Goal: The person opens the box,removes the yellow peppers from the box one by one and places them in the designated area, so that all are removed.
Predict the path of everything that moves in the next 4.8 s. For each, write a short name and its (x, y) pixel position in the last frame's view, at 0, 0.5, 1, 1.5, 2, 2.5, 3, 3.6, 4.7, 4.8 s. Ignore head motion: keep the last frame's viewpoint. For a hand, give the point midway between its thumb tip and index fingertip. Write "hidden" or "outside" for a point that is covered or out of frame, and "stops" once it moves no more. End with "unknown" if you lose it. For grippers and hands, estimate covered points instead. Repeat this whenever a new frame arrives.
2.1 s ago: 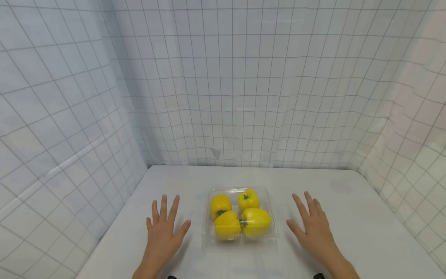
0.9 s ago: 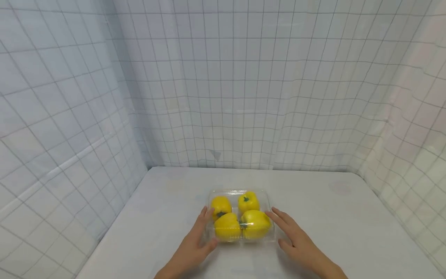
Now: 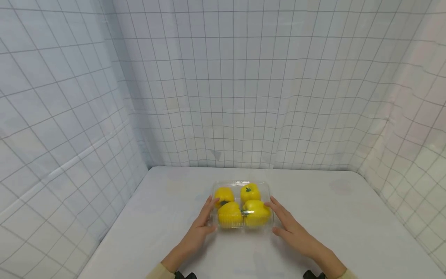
left hand: (210, 212) (208, 208) (209, 208) (207, 206) (204, 195) (203, 182) (205, 178) (207, 179) (209, 183) (209, 184)
right hand: (261, 215) (261, 214) (260, 211) (262, 207) (263, 199) (264, 184) (262, 180) (262, 179) (258, 184) (258, 184)

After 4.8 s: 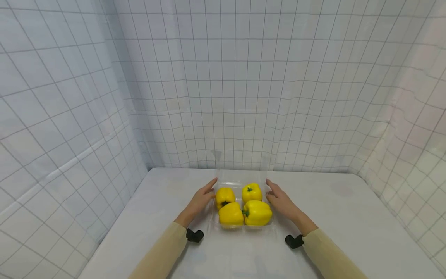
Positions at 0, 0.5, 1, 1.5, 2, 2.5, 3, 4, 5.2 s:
yellow bell pepper: (258, 213) (258, 213) (258, 213) (258, 213) (258, 213) (257, 213) (256, 213) (256, 213) (263, 197)
left hand: (209, 185) (209, 187) (207, 187) (205, 193) (207, 203) stops
right hand: (259, 187) (259, 187) (260, 185) (257, 186) (247, 202) (244, 212) (243, 212) (244, 212) (252, 196)

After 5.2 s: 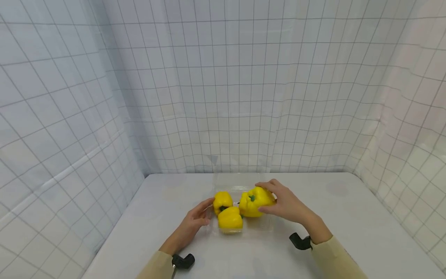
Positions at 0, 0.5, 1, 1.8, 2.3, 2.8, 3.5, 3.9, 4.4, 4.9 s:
yellow bell pepper: (259, 198) (264, 192) (269, 190) (279, 188) (282, 195) stops
right hand: (249, 198) (255, 191) (262, 187) (273, 184) (276, 191) (275, 196) (279, 192) (284, 176) (271, 179) (256, 186)

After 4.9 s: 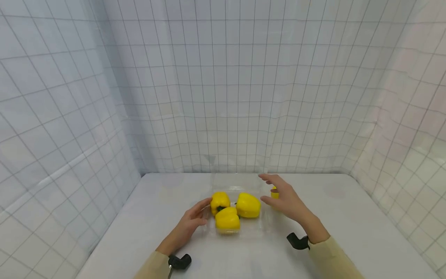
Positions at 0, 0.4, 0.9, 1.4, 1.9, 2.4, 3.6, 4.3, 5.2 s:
yellow bell pepper: (248, 205) (248, 205) (248, 205) (248, 205) (247, 205) (248, 206) (248, 200) (251, 201) (260, 202)
right hand: (253, 187) (245, 193) (240, 199) (237, 203) (235, 204) (234, 206) (238, 199) (242, 200) (252, 202)

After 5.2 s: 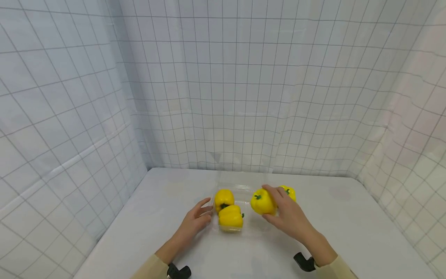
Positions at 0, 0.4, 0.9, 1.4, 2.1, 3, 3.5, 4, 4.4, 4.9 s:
yellow bell pepper: (263, 201) (269, 204) (275, 207) (282, 211) (288, 215) stops
right hand: (255, 201) (260, 203) (267, 206) (275, 210) (281, 214) stops

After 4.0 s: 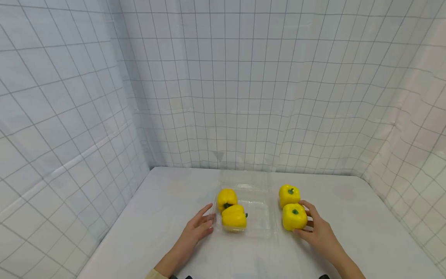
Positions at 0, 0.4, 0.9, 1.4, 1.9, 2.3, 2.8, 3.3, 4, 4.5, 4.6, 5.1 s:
right hand: (288, 215) (287, 216) (287, 214) (289, 214) (294, 211) (299, 208) (294, 203) (282, 195) (261, 198) (244, 203) (242, 204) (231, 207)

